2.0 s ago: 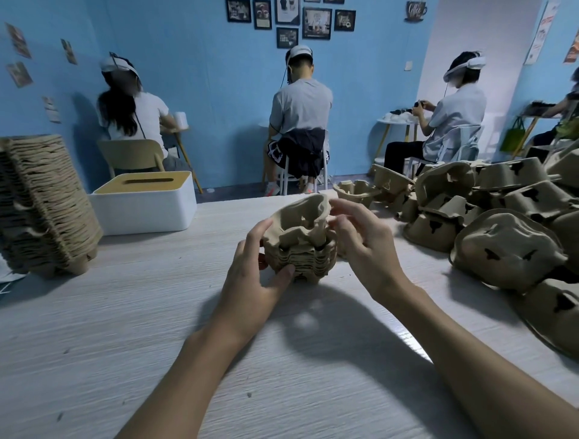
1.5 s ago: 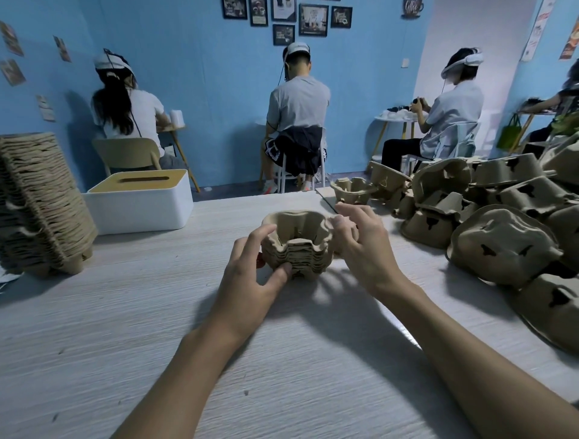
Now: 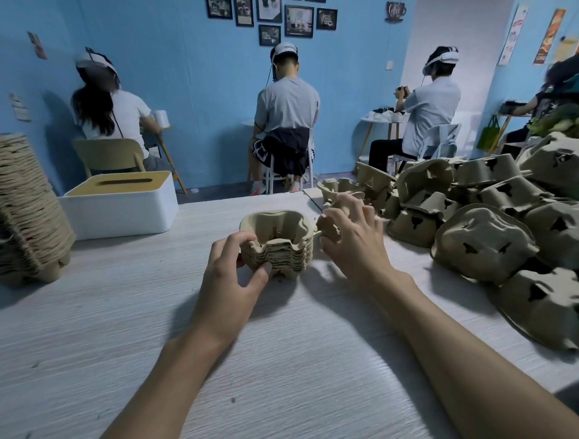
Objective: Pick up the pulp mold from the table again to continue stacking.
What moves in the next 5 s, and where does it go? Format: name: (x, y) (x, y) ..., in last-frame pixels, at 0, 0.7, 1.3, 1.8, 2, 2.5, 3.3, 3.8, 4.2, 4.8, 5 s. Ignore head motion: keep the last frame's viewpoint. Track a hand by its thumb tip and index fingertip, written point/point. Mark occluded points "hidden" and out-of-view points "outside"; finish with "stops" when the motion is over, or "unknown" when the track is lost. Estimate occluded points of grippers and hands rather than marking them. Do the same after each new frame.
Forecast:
stack of nested pulp molds: (278, 244) (277, 243) (274, 251) (274, 242) (271, 238) (265, 232) (265, 237) (271, 240) (285, 245) (297, 250) (305, 254)
brown pulp mold: (331, 226) (324, 187) (273, 215) (271, 223) hidden hidden hidden hidden hidden hidden hidden
brown pulp mold: (338, 189) (338, 189) (338, 189) (338, 189) (338, 189) (329, 187) (329, 232) (329, 237) (345, 187) (299, 234) (312, 240)
left hand: (267, 266)/(261, 241) (267, 266)/(260, 239) (270, 264)/(236, 210) (268, 267)/(259, 231) (263, 264)/(254, 231) (259, 259)/(249, 226) (259, 258)/(249, 234) (261, 260)/(252, 235) (273, 265)/(266, 237) (290, 275)/(280, 231) (297, 280)/(286, 253)
right hand: (324, 237)/(325, 210) (333, 209)/(335, 203) (312, 233)/(296, 219) (304, 223)/(294, 216) (321, 207)/(319, 204) (325, 201)/(324, 190) (332, 237)/(338, 228) (315, 251)/(319, 250) (356, 210)/(352, 208) (325, 236)/(313, 233) (331, 246)/(321, 232)

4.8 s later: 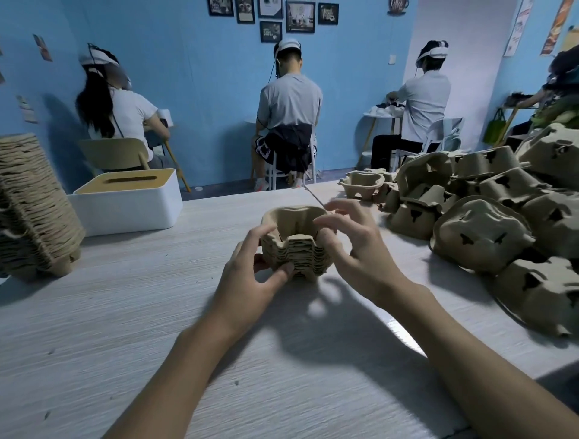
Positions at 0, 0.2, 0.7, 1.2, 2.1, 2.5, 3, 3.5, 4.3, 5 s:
stack of nested pulp molds: (297, 243) (305, 246) (421, 244) (409, 244) (394, 250) (410, 261) (414, 264) (415, 258) (379, 262) (385, 264)
brown pulp mold: (296, 224) (308, 229) hidden hidden hidden hidden hidden hidden hidden hidden
brown pulp mold: (481, 235) (481, 235) (481, 235) (468, 236) (485, 246) (432, 210) (406, 226) (407, 236) hidden hidden
brown pulp mold: (537, 294) (537, 294) (537, 294) (537, 294) (537, 294) (537, 294) (537, 294) (537, 294) (472, 271) (474, 271)
left hand: (291, 267)/(280, 224) (297, 271)/(286, 245) (414, 269)/(403, 239) (400, 273)/(391, 244) (384, 276)/(378, 248) (396, 285)/(390, 249) (407, 288)/(373, 216) (401, 284)/(389, 228) (362, 289)/(362, 255) (371, 289)/(366, 257)
right hand: (324, 228)/(313, 226) (329, 237)/(321, 224) (486, 251)/(490, 217) (486, 227)/(449, 207) (483, 253)/(506, 226) (453, 240)/(463, 213) (437, 245)/(450, 191) (481, 224)/(456, 203) (495, 279)/(498, 235) (472, 279)/(494, 244)

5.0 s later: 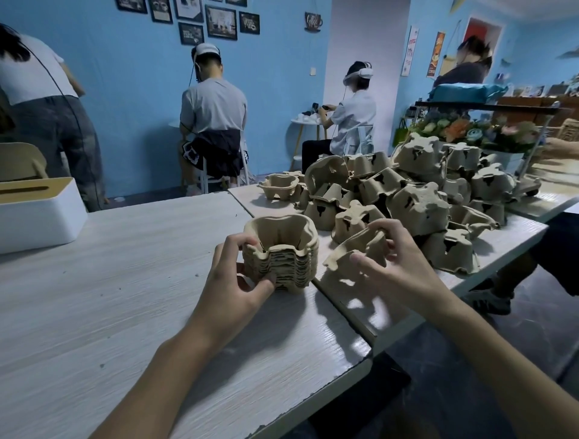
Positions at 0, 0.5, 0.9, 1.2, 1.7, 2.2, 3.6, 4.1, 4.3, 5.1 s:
stack of nested pulp molds: (280, 253) (285, 254) (285, 256) (287, 251) (289, 250) (289, 249) (289, 248) (364, 210) (369, 215) (361, 224)
brown pulp mold: (359, 252) (299, 197) (280, 222) (286, 231) hidden hidden hidden hidden hidden hidden
brown pulp mold: (357, 222) (357, 222) (357, 222) (357, 222) (360, 224) (347, 216) (290, 224) hidden hidden hidden
brown pulp mold: (419, 208) (419, 208) (419, 208) (419, 208) (419, 208) (419, 208) (419, 208) (424, 190) (427, 192) (449, 199)
left hand: (273, 276)/(263, 248) (276, 278)/(248, 220) (280, 279)/(245, 214) (281, 278)/(266, 232) (281, 278)/(266, 234) (280, 278)/(267, 234) (285, 280)/(269, 240) (359, 242)/(349, 203) (368, 247)/(354, 208) (357, 253)/(347, 218)
right hand: (348, 257)/(363, 227) (305, 219)/(323, 192) (296, 238)/(303, 209) (315, 241)/(322, 218) (354, 236)/(363, 228) (350, 220)/(355, 216) (360, 226)/(355, 214) (411, 195)/(429, 176) (403, 200)/(426, 177) (437, 193)/(449, 178)

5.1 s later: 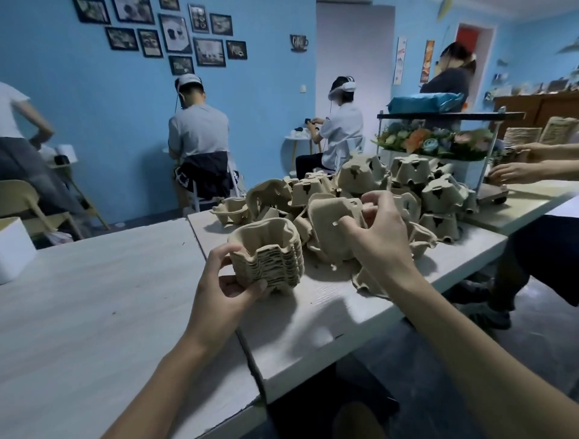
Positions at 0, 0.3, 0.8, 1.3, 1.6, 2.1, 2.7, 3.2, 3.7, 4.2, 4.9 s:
stack of nested pulp molds: (266, 254) (258, 260) (252, 262) (247, 255) (245, 257) (245, 251) (245, 251) (231, 252) (223, 251) (219, 248) (221, 247)
brown pulp mold: (337, 226) (310, 268) (311, 277) (271, 205) (230, 217) (239, 231) hidden hidden hidden hidden hidden
brown pulp mold: (313, 212) (313, 212) (313, 212) (313, 212) (313, 212) (313, 212) (306, 216) (289, 218) (236, 193) (217, 229) hidden
left hand: (266, 284)/(246, 250) (256, 288)/(237, 255) (250, 287)/(229, 254) (245, 279)/(225, 245) (245, 282)/(205, 236) (256, 273)/(220, 223) (250, 275)/(225, 237) (235, 275)/(209, 243) (227, 272)/(202, 241) (231, 271)/(191, 227) (230, 270)/(200, 231)
right hand: (344, 218)/(358, 200) (326, 249)/(336, 234) (314, 287)/(311, 277) (298, 228)/(296, 219) (256, 233)/(257, 221) (286, 238)/(286, 222) (298, 238)/(301, 224) (302, 236)/(296, 227) (259, 214)/(251, 204) (241, 235)/(232, 232) (276, 222)/(298, 209)

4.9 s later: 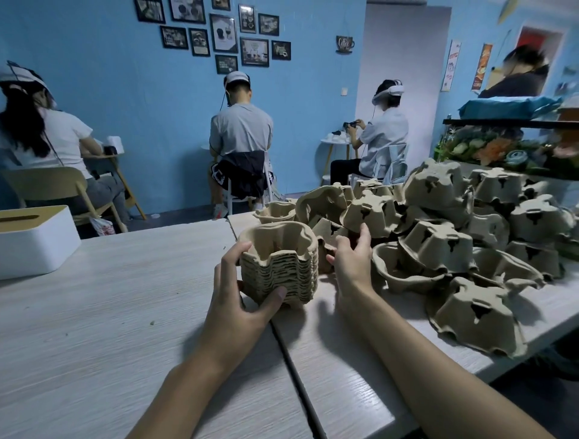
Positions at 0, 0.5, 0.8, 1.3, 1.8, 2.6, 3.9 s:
brown pulp mold: (370, 214) (368, 205) (352, 202) (305, 202) (273, 234) (268, 239) hidden
brown pulp mold: (327, 233) (327, 233) (327, 233) hidden hidden (328, 235) (327, 203)
left hand: (288, 293)/(256, 242) (287, 296)/(257, 244) (286, 295)/(256, 244) (280, 291)/(255, 246) (285, 294)/(233, 233) (280, 286)/(247, 238) (278, 287)/(248, 239)
right hand: (337, 237)/(358, 222) (343, 229)/(364, 219) (351, 222)/(358, 208) (342, 226)/(346, 216) (327, 234)/(312, 221) (322, 256)/(331, 236) (323, 230)/(349, 206)

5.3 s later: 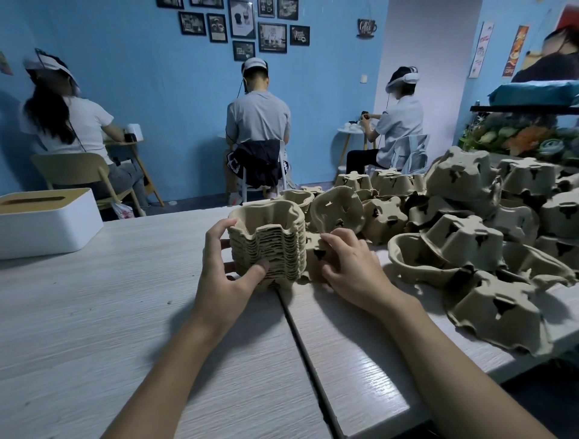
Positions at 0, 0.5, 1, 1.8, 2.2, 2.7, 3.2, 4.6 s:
stack of nested pulp molds: (268, 243) (267, 244) (266, 243) (267, 243) (282, 247) (290, 250) (290, 246) (261, 240)
brown pulp mold: (320, 259) (321, 264) (327, 266) (331, 244) (352, 209) (298, 190) (289, 218) hidden
brown pulp mold: (337, 210) (337, 210) (337, 210) (337, 210) (337, 210) (337, 210) (337, 210) (320, 215)
left hand: (265, 263)/(242, 222) (265, 263)/(241, 222) (265, 263)/(241, 223) (266, 263)/(240, 223) (282, 269)/(254, 227) (291, 266)/(252, 220) (298, 276)/(253, 210) (263, 265)/(230, 216)
right hand: (322, 262)/(321, 231) (319, 256)/(320, 237) (326, 251)/(332, 227) (311, 255)/(325, 215) (354, 200)/(388, 191) (311, 195)/(331, 177) (311, 210)/(303, 206) (313, 226)/(316, 220)

